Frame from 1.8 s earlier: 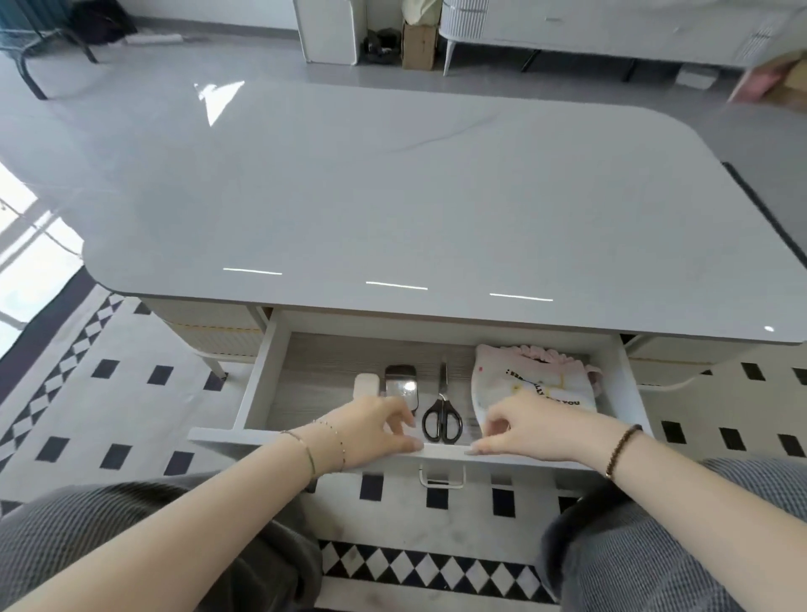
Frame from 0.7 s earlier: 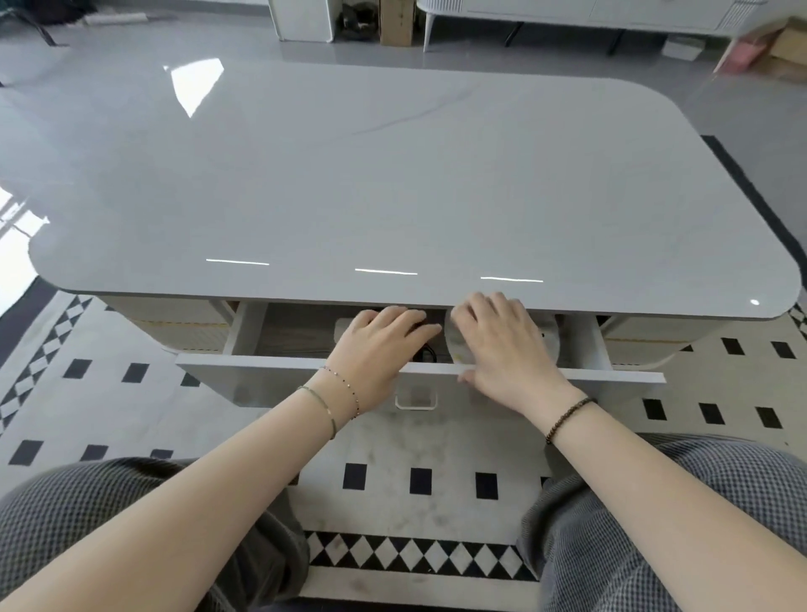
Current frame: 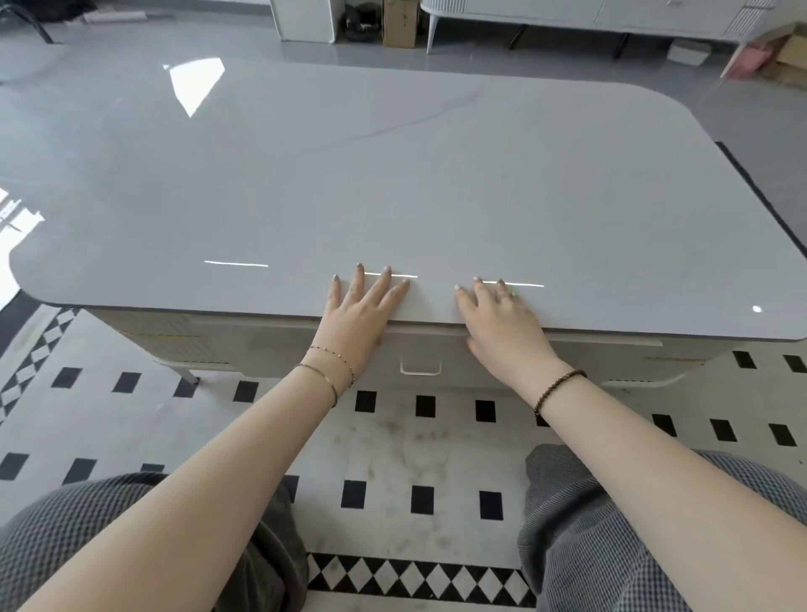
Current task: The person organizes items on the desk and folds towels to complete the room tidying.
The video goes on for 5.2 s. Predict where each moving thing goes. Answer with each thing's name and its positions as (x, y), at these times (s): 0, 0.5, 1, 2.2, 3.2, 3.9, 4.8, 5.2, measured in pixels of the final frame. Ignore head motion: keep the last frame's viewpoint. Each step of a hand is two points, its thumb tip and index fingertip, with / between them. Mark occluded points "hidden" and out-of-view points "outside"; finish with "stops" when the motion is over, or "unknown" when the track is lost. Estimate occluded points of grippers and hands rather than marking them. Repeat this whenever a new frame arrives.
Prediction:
left hand: (367, 329)/(399, 274) (358, 328)/(389, 275) (355, 311)/(399, 259) unknown
right hand: (484, 342)/(472, 296) (506, 338)/(478, 310) (498, 331)/(464, 278) unknown

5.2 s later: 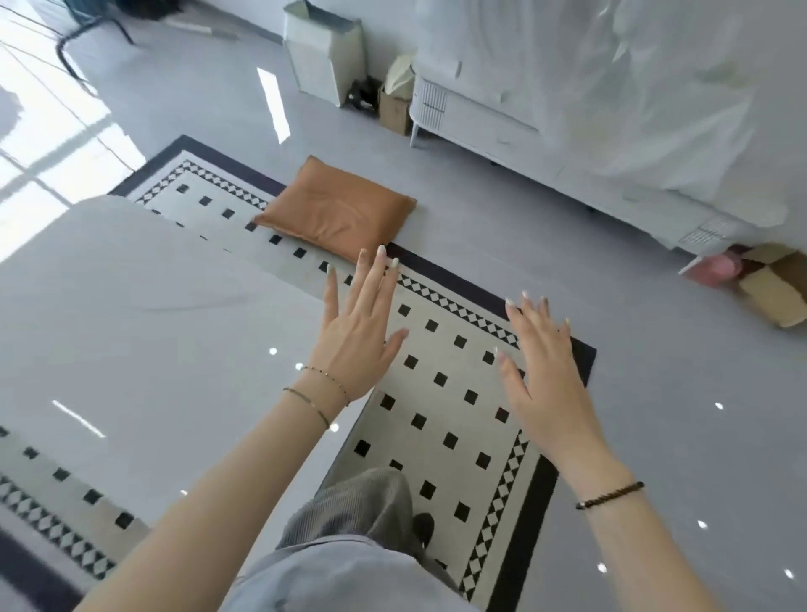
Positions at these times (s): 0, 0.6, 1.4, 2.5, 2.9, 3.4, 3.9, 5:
left hand: (405, 324)/(387, 262) (360, 108)/(324, 65) (262, 29)/(215, 6) outside outside outside outside outside
right hand: (502, 347)/(513, 299) (435, 86)/(435, 49) outside outside outside outside outside outside

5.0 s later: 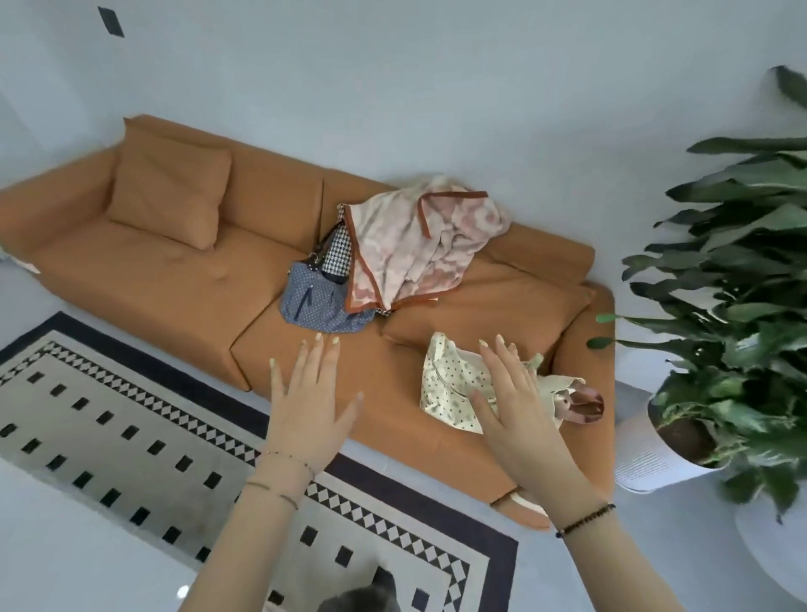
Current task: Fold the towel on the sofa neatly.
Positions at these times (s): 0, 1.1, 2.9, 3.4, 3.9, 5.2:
pink floral towel with brown trim: (416, 242) (411, 226) (393, 236) (421, 176) (434, 211) (434, 236)
left hand: (360, 386)/(332, 338) (353, 240)/(359, 246) unknown
right hand: (473, 383)/(482, 341) (398, 241)/(397, 240) (412, 225)/(409, 231) (539, 8)/(523, 7) outside (492, 49)/(498, 29)

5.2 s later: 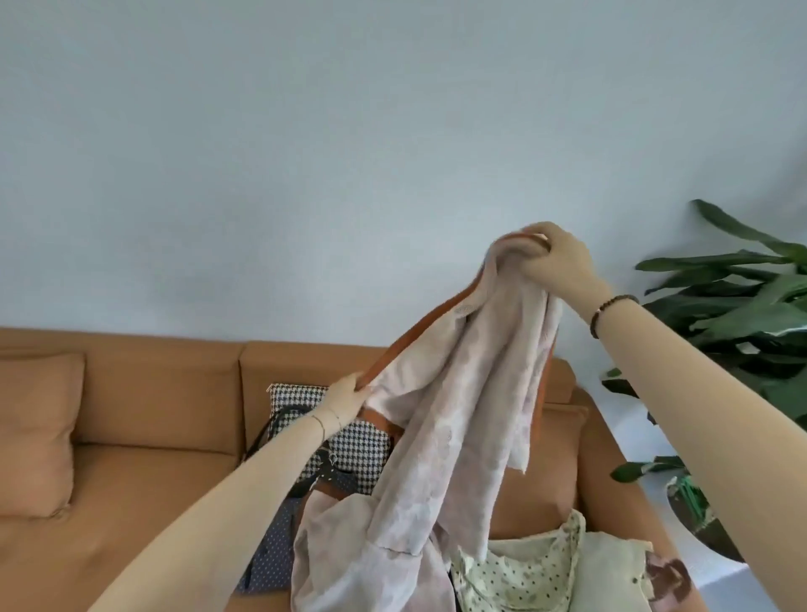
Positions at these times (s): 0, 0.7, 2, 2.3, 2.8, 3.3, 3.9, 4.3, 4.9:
pink floral towel with brown trim: (441, 435) (412, 459) (403, 480) (402, 462) (401, 474) (432, 446) (402, 501) (398, 518) (374, 494)
left hand: (378, 387)/(376, 380) (416, 417)/(407, 401) (403, 385)/(398, 380) (394, 394)/(381, 390) (357, 411)/(353, 406) (373, 366)/(373, 360) (390, 379)/(395, 384) (389, 408)/(391, 428) (286, 303)/(304, 308)
right hand: (527, 261)/(520, 234) (438, 286)/(470, 285) (425, 379)/(418, 337) (447, 337)/(473, 331) (439, 387)/(433, 349) (474, 346)/(483, 348) (403, 400)/(396, 388) (397, 428)/(402, 422) (402, 498)/(433, 485)

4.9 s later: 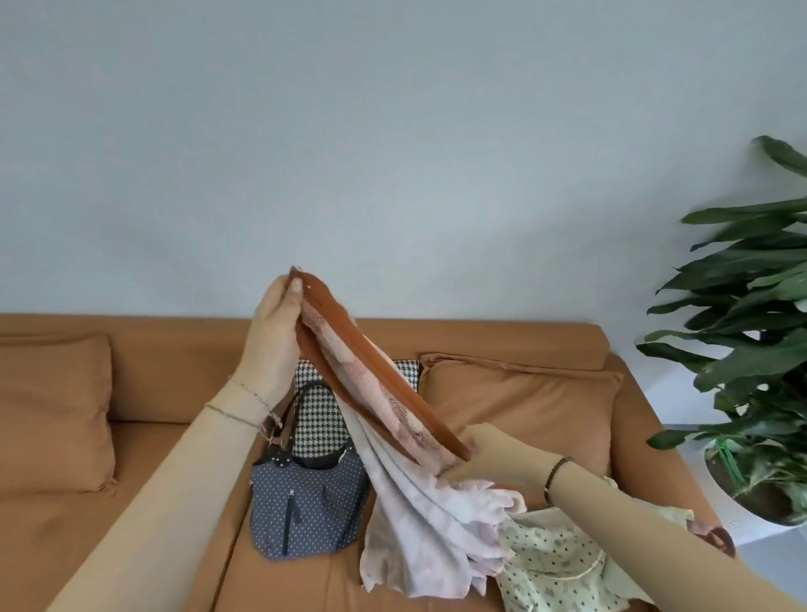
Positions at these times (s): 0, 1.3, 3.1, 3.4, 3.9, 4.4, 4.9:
pink floral towel with brown trim: (410, 486) (331, 469) (348, 429) (361, 428) (386, 445) (404, 462) (376, 448)
left hand: (301, 283)/(321, 287) (115, 299)/(132, 297) outside/(6, 268) (124, 215)/(171, 203) (371, 275)/(397, 279) (387, 303)/(402, 309) (325, 282)/(343, 294)
right hand: (437, 485)/(470, 471) (493, 387)/(508, 373) (575, 261)/(575, 239) (562, 193)/(576, 177) (408, 279)/(391, 272) (416, 294)/(425, 276) (396, 462)/(392, 435)

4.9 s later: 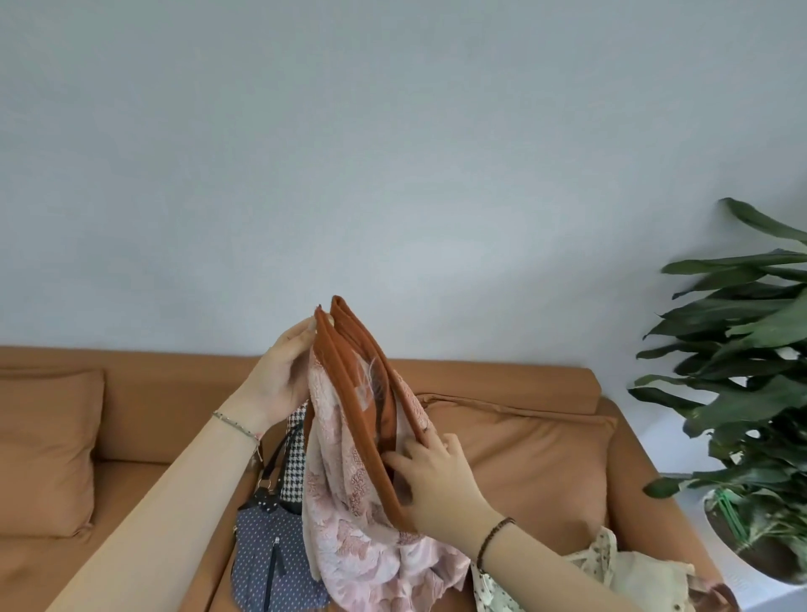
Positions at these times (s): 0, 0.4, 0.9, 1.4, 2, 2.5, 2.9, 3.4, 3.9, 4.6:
pink floral towel with brown trim: (368, 486) (366, 500) (373, 503) (365, 495) (362, 489) (365, 485) (371, 469) (410, 453) (440, 381) (443, 333)
left hand: (326, 323)/(343, 335) (339, 349)/(343, 359) (348, 357)/(373, 366) (298, 345)/(324, 349) (263, 345)/(291, 350) (270, 337)/(299, 343) (263, 321)/(277, 320) (304, 311)/(299, 312) (280, 209)/(278, 214) (267, 42)/(284, 45)
right hand: (388, 502)/(385, 475) (401, 512)/(389, 490) (403, 544)/(414, 535) (425, 485)/(434, 484) (478, 497)/(457, 487) (479, 483)/(466, 490) (491, 421)/(493, 412) (571, 331)/(565, 336) (547, 212)/(569, 214) (621, 57)/(679, 92)

